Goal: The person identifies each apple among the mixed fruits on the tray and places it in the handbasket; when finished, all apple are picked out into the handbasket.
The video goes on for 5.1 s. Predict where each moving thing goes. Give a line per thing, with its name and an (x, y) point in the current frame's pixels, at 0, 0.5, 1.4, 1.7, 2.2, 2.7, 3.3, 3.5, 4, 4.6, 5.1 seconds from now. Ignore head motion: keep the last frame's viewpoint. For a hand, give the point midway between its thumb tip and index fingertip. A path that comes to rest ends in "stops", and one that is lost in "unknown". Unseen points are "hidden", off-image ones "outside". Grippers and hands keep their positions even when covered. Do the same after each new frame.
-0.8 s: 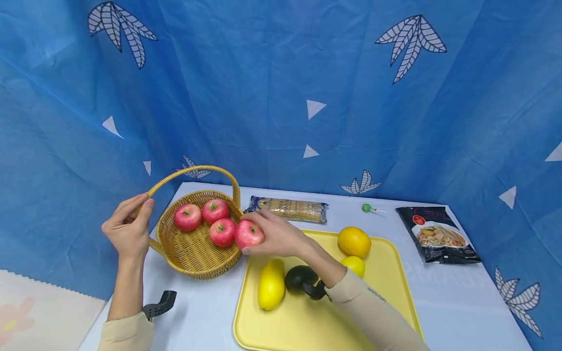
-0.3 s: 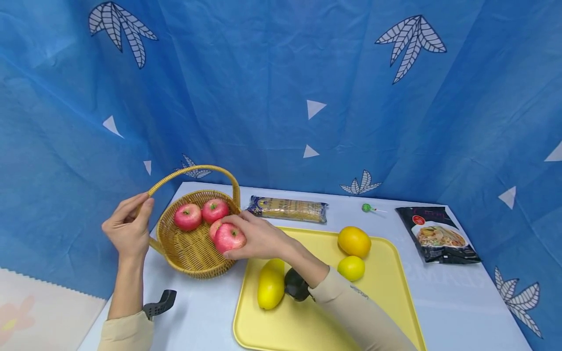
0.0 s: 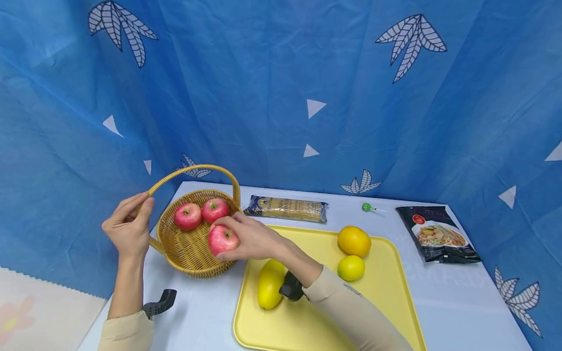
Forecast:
red apple: (223, 241) (216, 245) (207, 251) (207, 251) (209, 251) (210, 249) (209, 246) (209, 247) (209, 248) (208, 246) (206, 243)
right hand: (213, 244) (204, 247) (195, 254) (195, 255) (199, 254) (201, 253) (199, 249) (200, 251) (200, 250) (201, 244) (204, 241)

